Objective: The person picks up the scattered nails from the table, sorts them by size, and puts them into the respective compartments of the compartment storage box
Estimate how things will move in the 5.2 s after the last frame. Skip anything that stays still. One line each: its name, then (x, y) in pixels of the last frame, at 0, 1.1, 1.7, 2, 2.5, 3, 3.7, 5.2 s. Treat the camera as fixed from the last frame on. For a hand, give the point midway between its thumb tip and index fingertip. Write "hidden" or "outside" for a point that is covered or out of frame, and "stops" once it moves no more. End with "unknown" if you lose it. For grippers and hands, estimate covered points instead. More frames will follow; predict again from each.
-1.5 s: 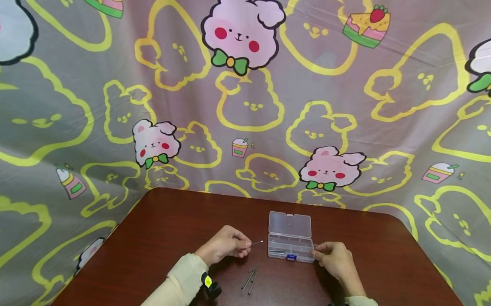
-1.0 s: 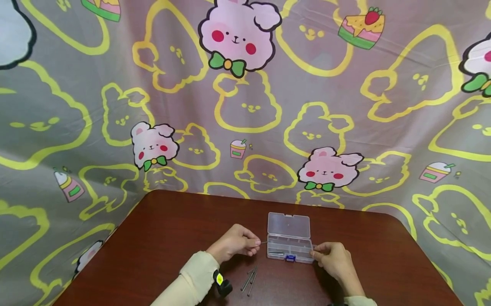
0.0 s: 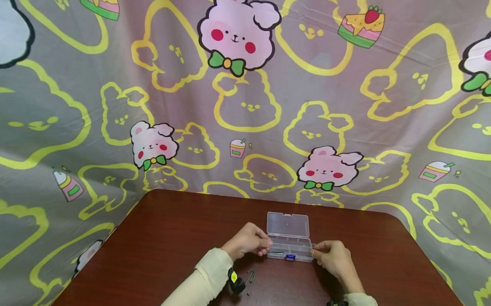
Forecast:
silver metal nail: (247, 282) (247, 282) (247, 282) (247, 282) (246, 283) (246, 283) (244, 280) (256, 249)
left hand: (272, 246) (271, 247) (260, 256) (253, 266) (246, 284) (242, 292) (237, 284) (249, 251)

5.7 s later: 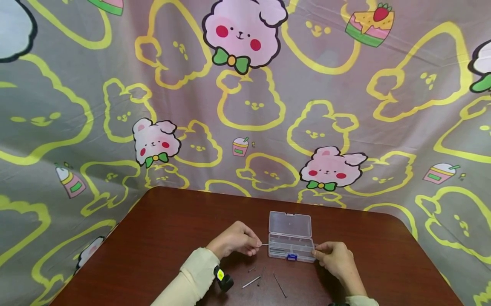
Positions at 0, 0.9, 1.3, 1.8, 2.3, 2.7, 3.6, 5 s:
silver metal nail: (266, 244) (277, 247) (279, 249) (279, 251) hidden hidden hidden hidden
silver metal nail: (280, 286) (280, 286) (280, 286) (280, 286) (280, 286) (280, 286) (281, 286) (283, 258)
left hand: (260, 247) (273, 246) (274, 248) (274, 248) (273, 253) (271, 262) (277, 282) (278, 260)

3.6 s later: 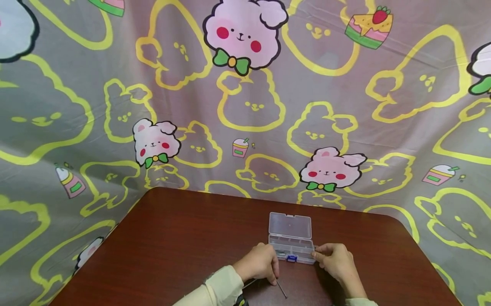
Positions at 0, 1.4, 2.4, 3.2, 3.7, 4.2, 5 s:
silver metal nail: (281, 287) (283, 259) (282, 236) (286, 239) (287, 241) (287, 240) hidden
left hand: (277, 283) (277, 261) (274, 238) (280, 240) (282, 241) (282, 239) (270, 251)

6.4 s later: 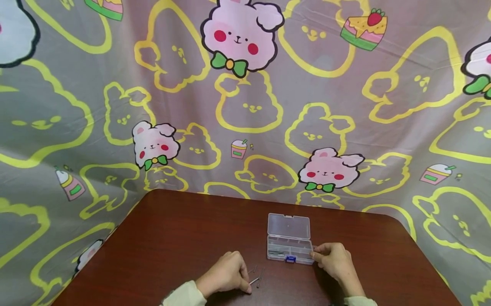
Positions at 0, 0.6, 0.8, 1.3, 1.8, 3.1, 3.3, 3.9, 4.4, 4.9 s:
silver metal nail: (252, 282) (252, 281) (252, 274) (255, 265) (259, 253) (272, 239) (276, 238) (282, 238) (284, 240) (285, 243)
left hand: (249, 291) (245, 289) (245, 283) (250, 268) (255, 257) (267, 244) (271, 243) (277, 241) stops

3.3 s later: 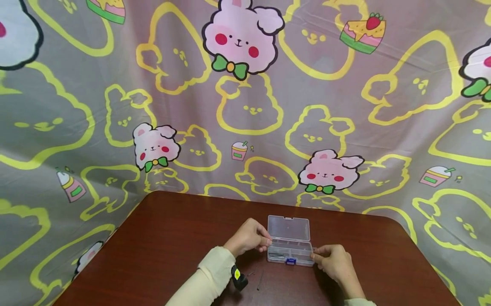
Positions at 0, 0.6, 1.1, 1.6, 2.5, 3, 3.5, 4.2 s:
silver metal nail: (276, 240) (282, 240) (285, 242) (285, 244) hidden hidden hidden hidden
left hand: (271, 244) (278, 243) (279, 244) (280, 244) (270, 248) (262, 259) (254, 270) (250, 280)

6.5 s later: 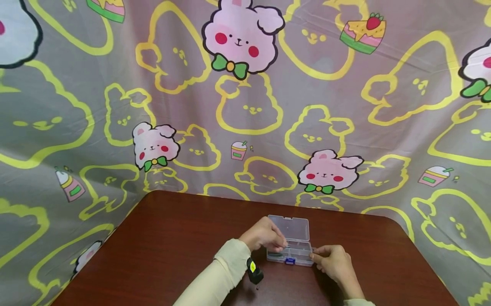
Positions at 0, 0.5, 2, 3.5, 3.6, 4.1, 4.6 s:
left hand: (286, 246) (292, 249) (289, 255) (259, 270) stops

